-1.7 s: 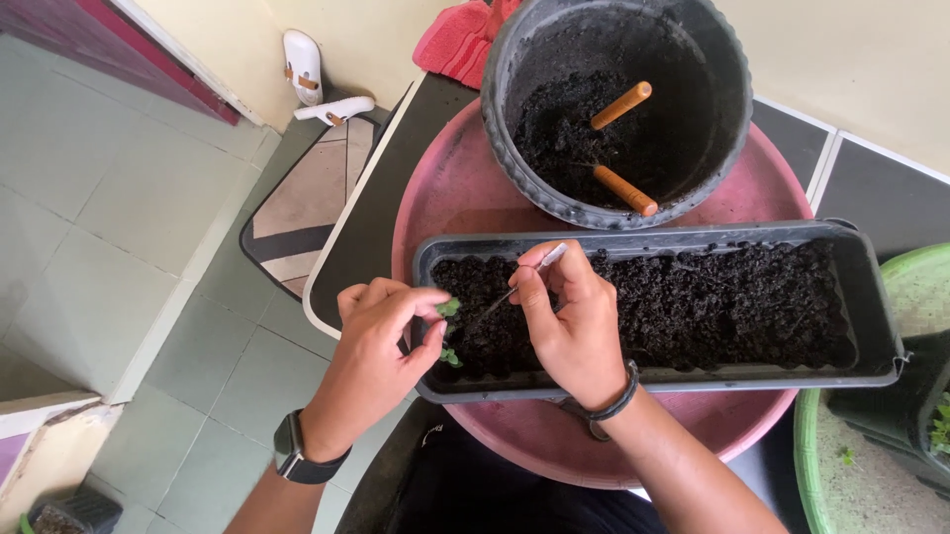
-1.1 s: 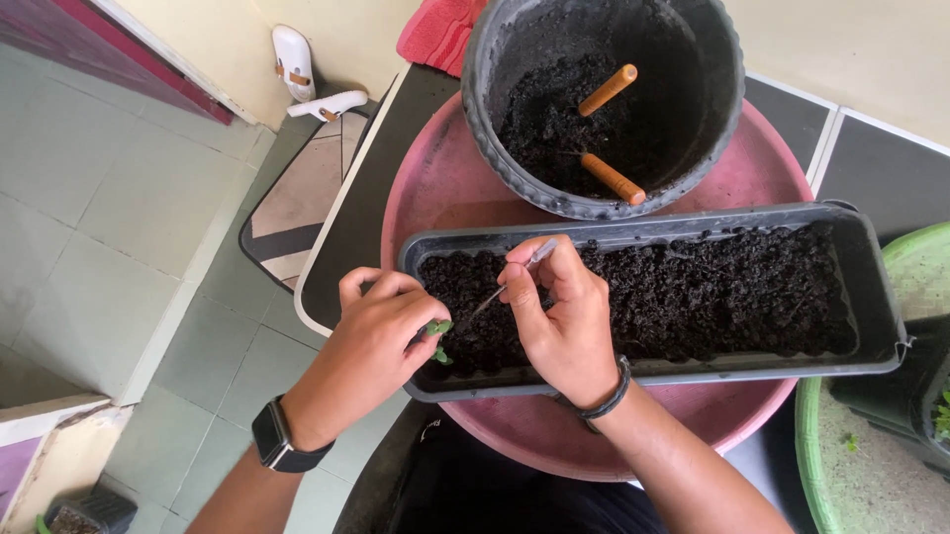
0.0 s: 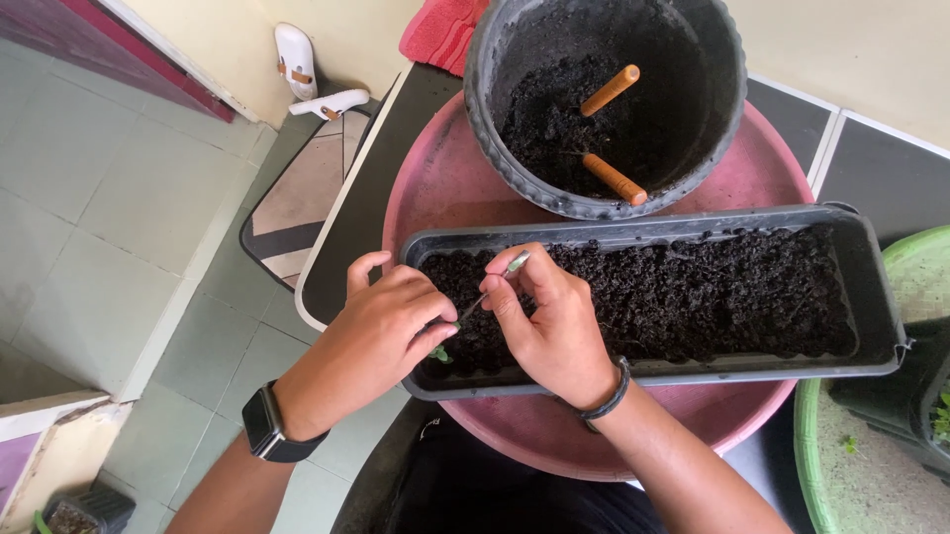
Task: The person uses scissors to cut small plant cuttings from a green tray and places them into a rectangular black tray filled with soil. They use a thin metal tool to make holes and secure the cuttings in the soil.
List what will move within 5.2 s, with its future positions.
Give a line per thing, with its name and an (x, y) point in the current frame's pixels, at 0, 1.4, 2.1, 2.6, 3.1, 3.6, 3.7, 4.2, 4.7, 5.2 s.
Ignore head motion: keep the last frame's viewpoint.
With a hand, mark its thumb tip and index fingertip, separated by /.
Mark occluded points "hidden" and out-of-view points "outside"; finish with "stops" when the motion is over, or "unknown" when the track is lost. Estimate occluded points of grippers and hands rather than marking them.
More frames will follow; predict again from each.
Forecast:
thin metal tool: (491, 288) (479, 291) (493, 294) (492, 289) (485, 288) (480, 293) (481, 292) (482, 290) (476, 295) (475, 301)
left hand: (446, 328)/(444, 327) (452, 367)/(444, 342) (458, 405)/(429, 396) (473, 403)/(427, 365) (447, 395)/(425, 355) (456, 396)/(429, 376) (450, 398)/(430, 376) (449, 396)/(442, 360) (445, 395)/(436, 350) (441, 394)/(432, 350)
right hand: (494, 277)/(490, 275) (470, 294)/(462, 299) (500, 274)/(495, 274) (498, 274)/(496, 274) (489, 278)/(489, 281) (488, 280)/(486, 279) (485, 280)/(481, 278) (485, 279)/(487, 283) (483, 288)/(475, 291) (480, 292)/(473, 298)

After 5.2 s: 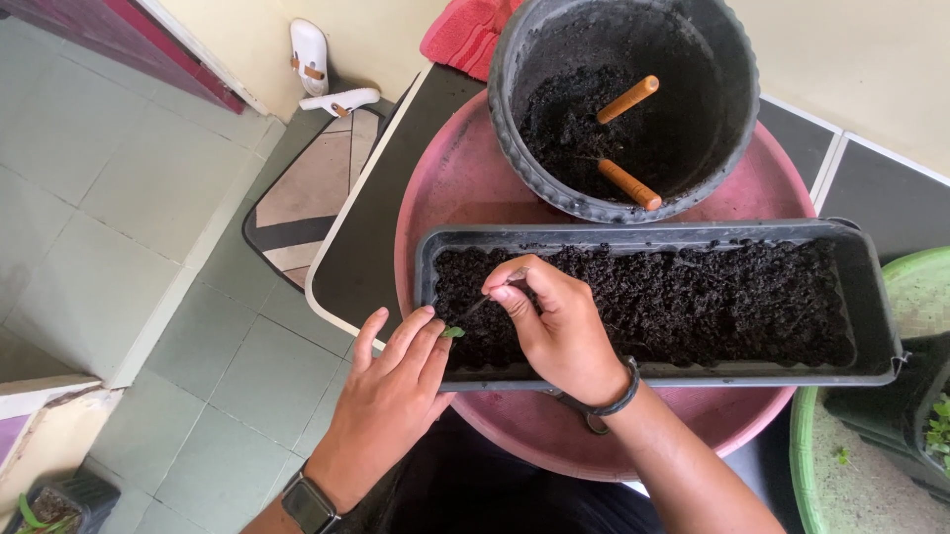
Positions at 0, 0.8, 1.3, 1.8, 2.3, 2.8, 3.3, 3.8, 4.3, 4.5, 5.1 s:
thin metal tool: (491, 294) (507, 278) (500, 286) (486, 295) (460, 295) (455, 297) (460, 296) (451, 308) (455, 315) (457, 313) (465, 314)
left hand: (447, 387)/(442, 342) (461, 388)/(455, 338) (459, 387)/(451, 353) (469, 383)/(421, 317) (474, 381)/(426, 314) stops
right hand: (496, 285)/(489, 290) (517, 268)/(509, 268) (506, 274)/(509, 287) (485, 292)/(485, 293) (451, 302)/(452, 303) (470, 292)/(463, 298) (481, 289)/(472, 292) (450, 306)/(447, 312) (440, 318)/(452, 321) (445, 316)/(450, 316) (459, 308)/(455, 321)

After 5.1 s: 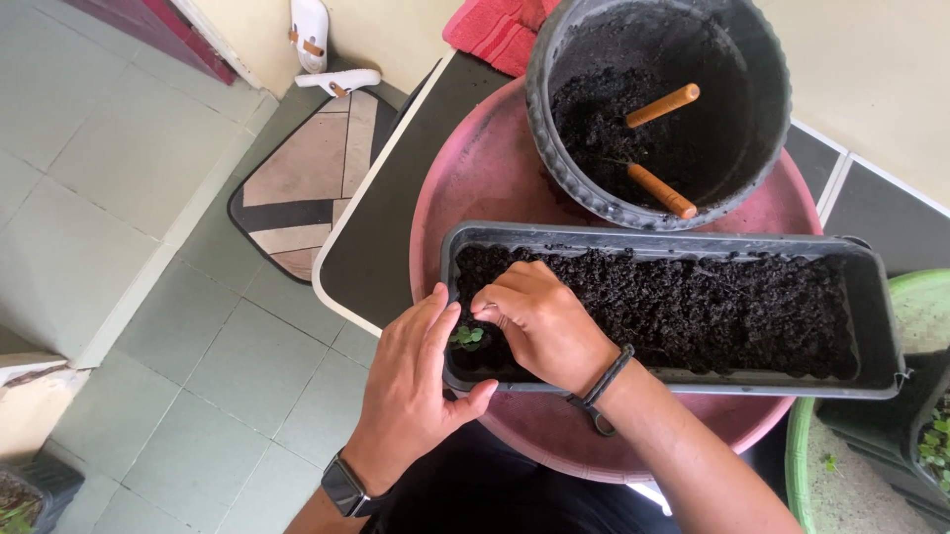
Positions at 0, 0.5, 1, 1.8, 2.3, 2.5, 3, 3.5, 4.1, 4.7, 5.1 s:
thin metal tool: (490, 311) (489, 309) (490, 315) (486, 300) (484, 292) (479, 296) (484, 297) (506, 290) hidden hidden hidden
left hand: (498, 377)/(456, 307) (495, 375)/(452, 306) (495, 374)/(452, 306) (494, 374)/(451, 305) (494, 374)/(453, 307) (492, 376)/(453, 309) (492, 377)/(455, 310) (494, 378)/(456, 309) (493, 377)/(463, 316) outside outside
right hand: (484, 306)/(480, 318) (491, 303)/(480, 316) (487, 307)/(477, 321) (484, 298)/(475, 305) (479, 296)/(475, 299) (472, 299)/(472, 299) (477, 300)/(479, 306) (517, 275)/(523, 275) (567, 299)/(568, 275) (602, 436)/(598, 419) (588, 404)/(581, 392)

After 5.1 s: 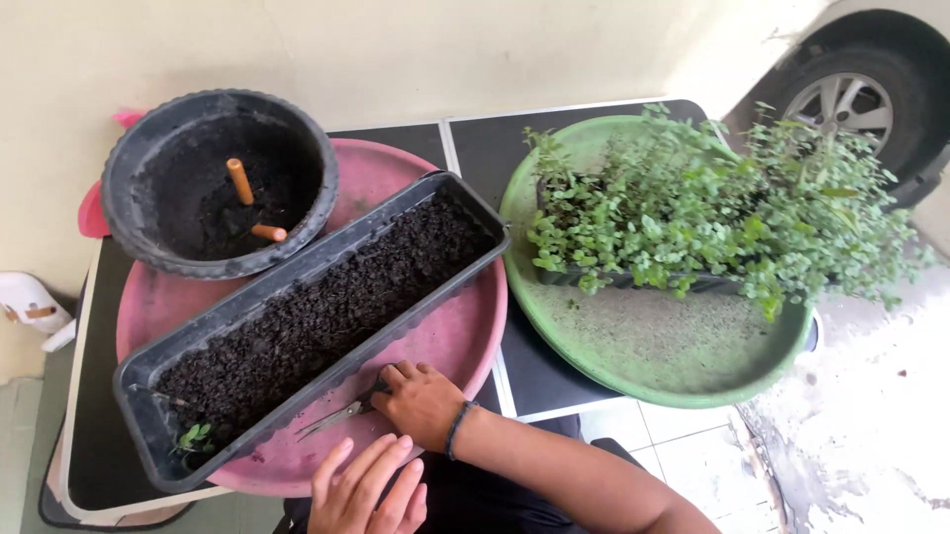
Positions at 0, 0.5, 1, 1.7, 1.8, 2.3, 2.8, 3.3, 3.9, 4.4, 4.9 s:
black-handled scissors: (356, 408) (380, 413) (687, 309) (738, 244) (738, 244) (735, 200) (685, 188) (682, 189) (689, 204) (687, 206) (699, 198)
left hand: (420, 487)/(419, 463) (447, 471)/(442, 464) (479, 237)/(479, 214) (635, 170)/(629, 161) (653, 177)/(639, 153) (622, 138)/(599, 152) (592, 138)/(597, 134) (610, 177)/(599, 166) (618, 191)/(611, 191) (586, 187)/(600, 173) (637, 151)/(623, 143)
right hand: (385, 408)/(383, 404) (394, 411)/(404, 416) (711, 361)/(708, 317) (770, 304)/(770, 253) (761, 314)/(771, 253) (763, 264)/(764, 213) (706, 235)/(710, 202) (710, 229)/(709, 204) (719, 242)/(715, 212) (718, 247)/(714, 213) (730, 241)/(728, 214)

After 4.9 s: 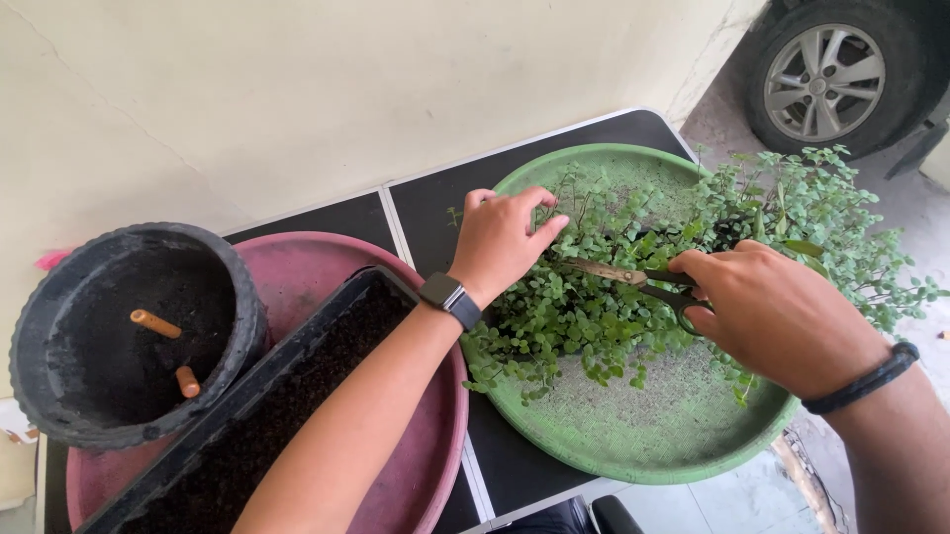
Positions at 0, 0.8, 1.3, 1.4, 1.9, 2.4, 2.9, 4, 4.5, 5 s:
black-handled scissors: (638, 277) (596, 258) (586, 267) (585, 272) (612, 257) (597, 240) (583, 242) (593, 241) (587, 243) (597, 247)
left hand: (569, 219)/(556, 207) (486, 209)/(483, 221) (525, 210)/(514, 218) (522, 206)/(516, 215) (514, 193)/(510, 207) (518, 194)/(514, 199) (522, 201)/(517, 207) (525, 205)/(521, 212) stops
right hand: (684, 316)/(680, 282) (640, 289)/(621, 245) (630, 300)/(616, 257) (629, 306)/(612, 261) (656, 284)/(642, 259) (637, 271)/(633, 245) (626, 268)/(613, 233) (639, 275)/(631, 240) (630, 271)/(624, 243) (639, 284)/(632, 248)

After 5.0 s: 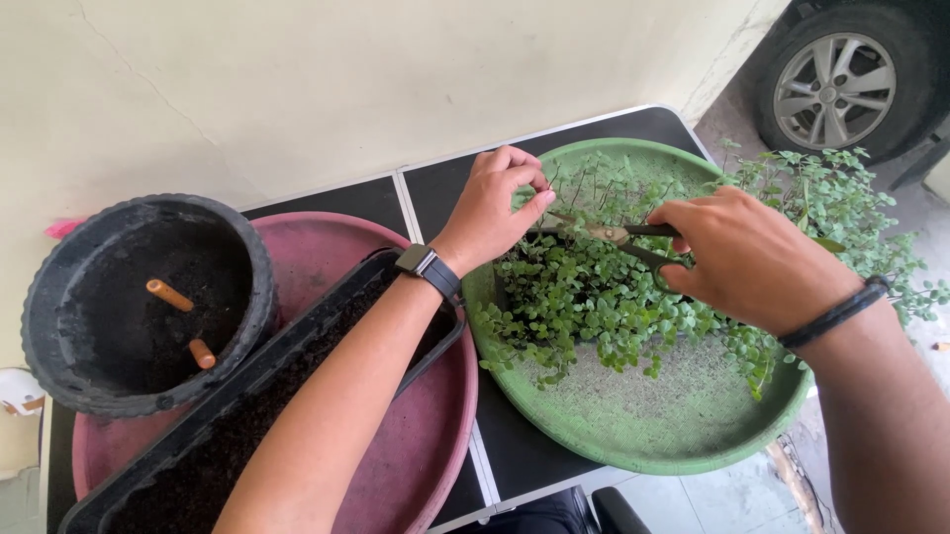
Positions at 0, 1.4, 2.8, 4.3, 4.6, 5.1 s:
black-handled scissors: (619, 236) (626, 233) (373, 516) outside stops
thin-stemmed plant cutting: (545, 184) (549, 197) outside outside outside outside
left hand: (551, 195)/(546, 198) (558, 202)/(552, 204) outside outside outside outside
right hand: (660, 274)/(654, 239) (665, 258)/(659, 250) (426, 507)/(387, 492) outside outside outside

